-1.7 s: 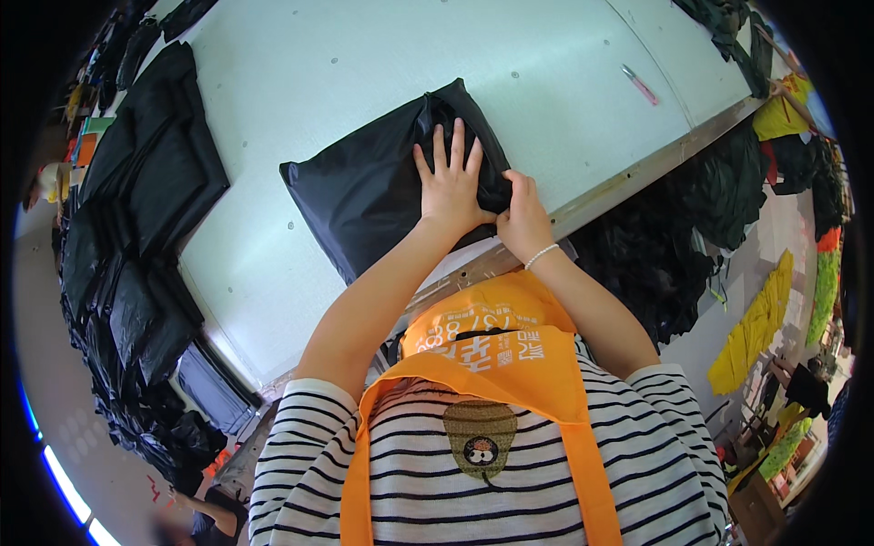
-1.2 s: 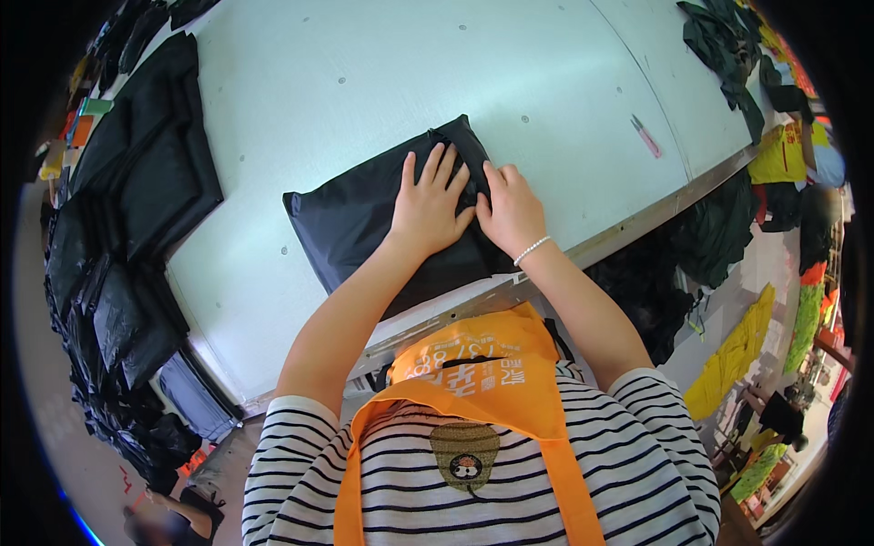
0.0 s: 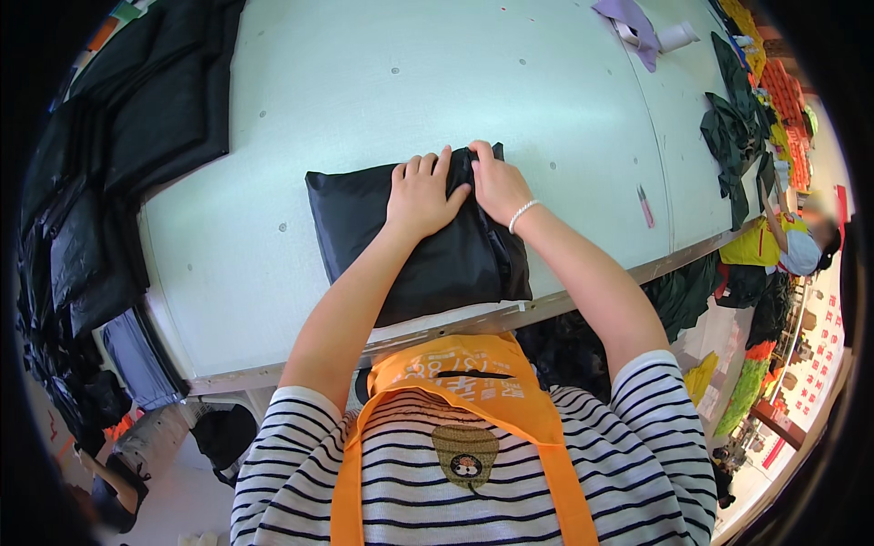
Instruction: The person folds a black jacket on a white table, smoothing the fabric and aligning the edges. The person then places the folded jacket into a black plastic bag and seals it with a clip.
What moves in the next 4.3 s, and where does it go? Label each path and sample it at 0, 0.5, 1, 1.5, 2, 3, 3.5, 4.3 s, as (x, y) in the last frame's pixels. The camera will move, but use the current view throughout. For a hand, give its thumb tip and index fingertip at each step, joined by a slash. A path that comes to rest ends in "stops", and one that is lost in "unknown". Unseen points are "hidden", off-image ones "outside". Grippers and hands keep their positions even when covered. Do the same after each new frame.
left hand: (459, 187)/(443, 148) (463, 151)/(447, 153) (472, 186)/(457, 150) (480, 186)/(457, 147) (472, 173)/(456, 143) (457, 164)/(456, 153) (462, 152)/(452, 154) (488, 176)/(442, 134)
right hand: (476, 167)/(475, 162) (470, 148)/(478, 146) (486, 182)/(476, 155) (504, 189)/(506, 181) (486, 198)/(487, 194) (477, 165)/(469, 145) (470, 158)/(474, 156) (499, 266)/(499, 263)

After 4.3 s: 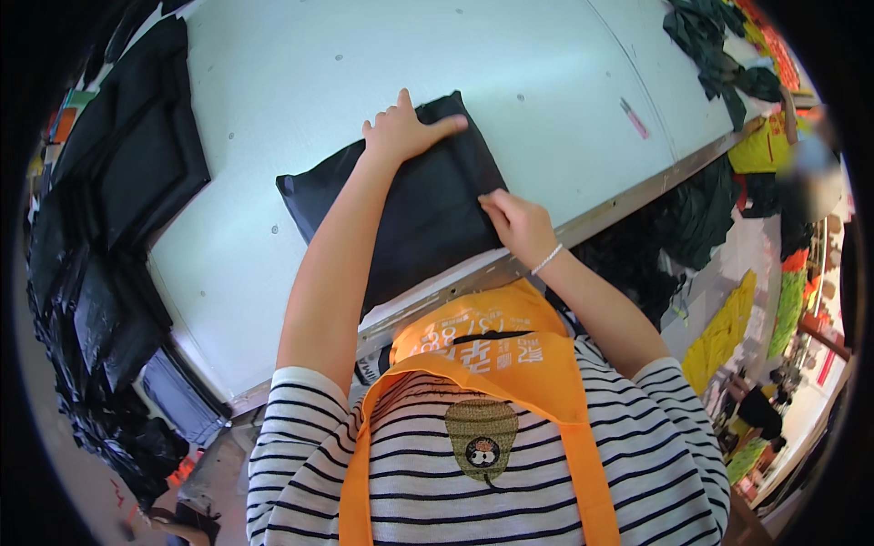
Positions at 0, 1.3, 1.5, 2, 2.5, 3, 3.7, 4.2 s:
black pouch with HIMALAYA label: (400, 201) (445, 271) (452, 285) (370, 343) (370, 343) hidden hidden hidden
black hooded jacket: hidden hidden hidden hidden hidden (604, 193) (594, 188) (731, 217)
left hand: (454, 123)/(400, 100) (420, 318)/(384, 333) (446, 343)/(425, 366) (417, 362)/(410, 376) (409, 363)/(406, 367) (529, 211)/(514, 188) (537, 208)/(528, 173) (574, 213)/(550, 182)
right hand: (487, 205)/(486, 202) (497, 200)/(489, 178) (488, 225)/(457, 189) (378, 248)/(372, 233) (549, 277)/(554, 278) (594, 297)/(592, 303) (612, 206)/(611, 202) (743, 251)/(742, 238)

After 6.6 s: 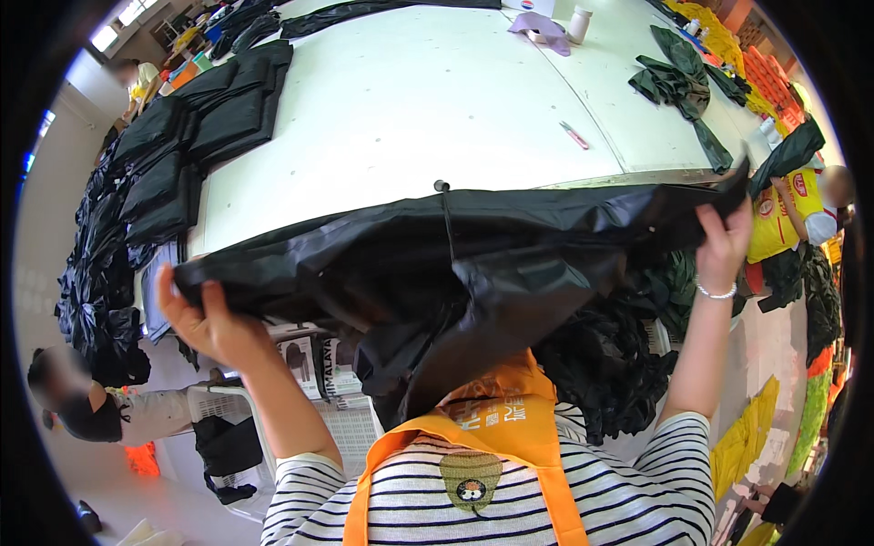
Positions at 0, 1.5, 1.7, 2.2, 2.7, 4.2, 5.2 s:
black hooded jacket: (451, 280) (405, 151) (404, 157) (412, 167) (420, 160) (455, 158) (451, 158)
pink thread snips: (575, 135) (575, 135) (575, 135) (575, 135) (575, 135) (576, 148) (493, 98)
left hand: (210, 276)/(171, 269) (330, 139)/(310, 121) (384, 137)/(376, 124) (387, 141)/(362, 124) (391, 139)/(379, 136) (485, 125)/(483, 114) (481, 123)/(481, 121)
right hand: (707, 199)/(713, 177) (488, 89)/(493, 77) (440, 118)/(442, 108) (447, 114)/(446, 104) (493, 127)/(490, 130) (582, 168)/(587, 158) (497, 128)/(502, 123)

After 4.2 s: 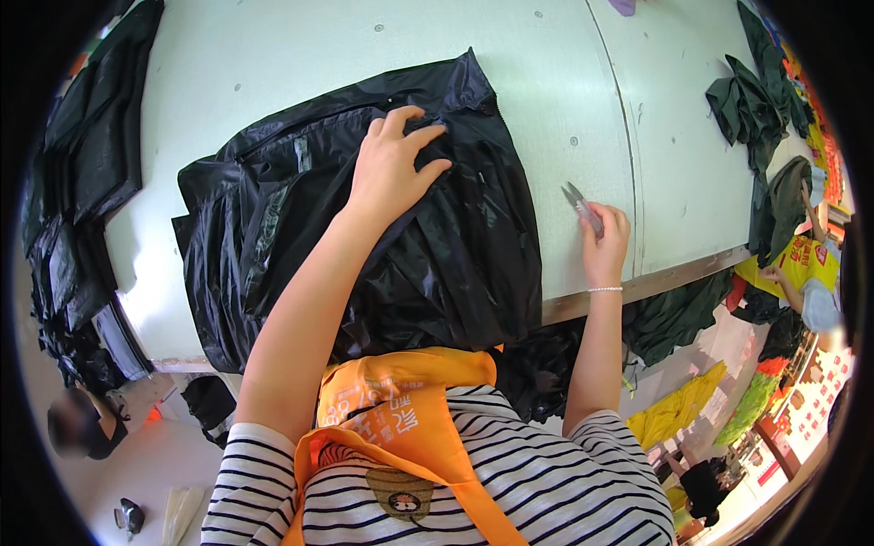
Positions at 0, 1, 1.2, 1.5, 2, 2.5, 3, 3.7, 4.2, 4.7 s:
black hooded jacket: (376, 232) (370, 230) (369, 228) (343, 228) (323, 245) (292, 262) (280, 261) (277, 268) (315, 259) (307, 269)
pink thread snips: (584, 209) (450, 151) (453, 153) (496, 141) (431, 194) (342, 277) (361, 252) (381, 225) (602, 194) (591, 221)
left hand: (436, 157)/(436, 133) (429, 148)/(432, 143) (430, 146)/(430, 141) (353, 296)/(351, 295) (253, 293)/(262, 331) (276, 267)/(329, 266) (201, 234)/(190, 214) (187, 261)/(196, 237) (316, 357)/(325, 331) (256, 348)/(270, 323)
right hand: (582, 217)/(596, 205) (457, 165)/(468, 160) (459, 165)/(470, 160) (485, 151)/(499, 140) (307, 327)/(279, 307) (347, 260)/(349, 253) (472, 265)/(472, 264) (389, 217)/(400, 195) (591, 189)/(612, 183) (324, 305)/(332, 302)

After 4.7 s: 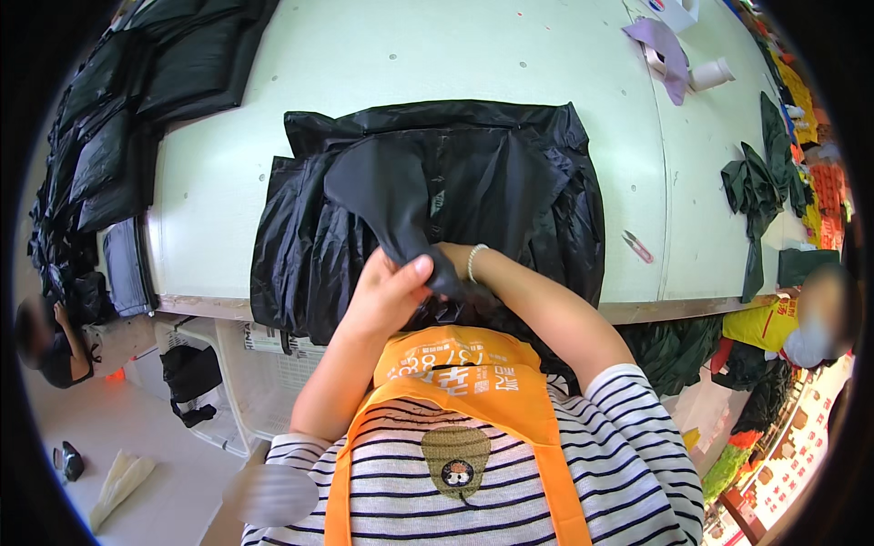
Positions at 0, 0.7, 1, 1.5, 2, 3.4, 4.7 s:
left hand: (417, 260)/(427, 246) (343, 202)/(325, 180) (318, 208)/(314, 205) (465, 273)/(458, 257) (438, 279)/(434, 252) (364, 170)/(340, 146) (442, 172)/(437, 162)
right hand: (419, 270)/(419, 273) (474, 243)/(473, 221) (547, 198)/(543, 191) (548, 154)/(554, 160) (492, 196)/(500, 170) (450, 221)/(447, 188) (455, 202)/(464, 211)

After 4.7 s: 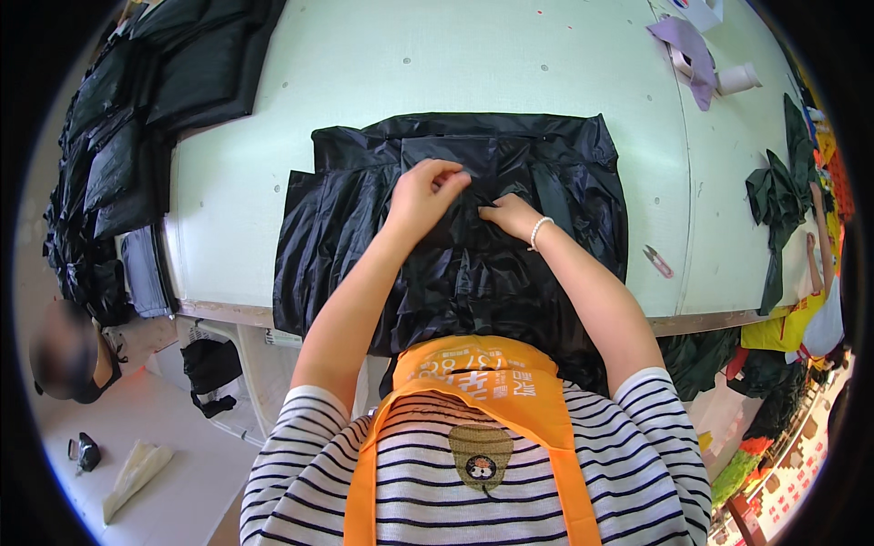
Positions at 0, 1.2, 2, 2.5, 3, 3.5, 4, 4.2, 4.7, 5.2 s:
black hooded jacket: (455, 236) (457, 235) (459, 230) (459, 227) (463, 225) (462, 224) (473, 225) (473, 223) (480, 223) (486, 225)
left hand: (465, 186)/(459, 175) (451, 218)/(456, 206) (453, 188)/(452, 174) (447, 156)/(447, 147) (413, 117)/(416, 112) (452, 148)/(466, 126) (501, 162)/(509, 130) (516, 162)/(512, 129) (525, 138)/(516, 132) (449, 124)/(441, 126)
right hand: (477, 213)/(487, 221) (467, 212)/(474, 205) (469, 186)/(471, 179) (470, 166)/(467, 161) (471, 147)/(466, 141) (473, 129)/(476, 124) (537, 142)/(537, 125) (534, 142)/(535, 133) (535, 137)/(538, 132) (561, 140)/(566, 140)

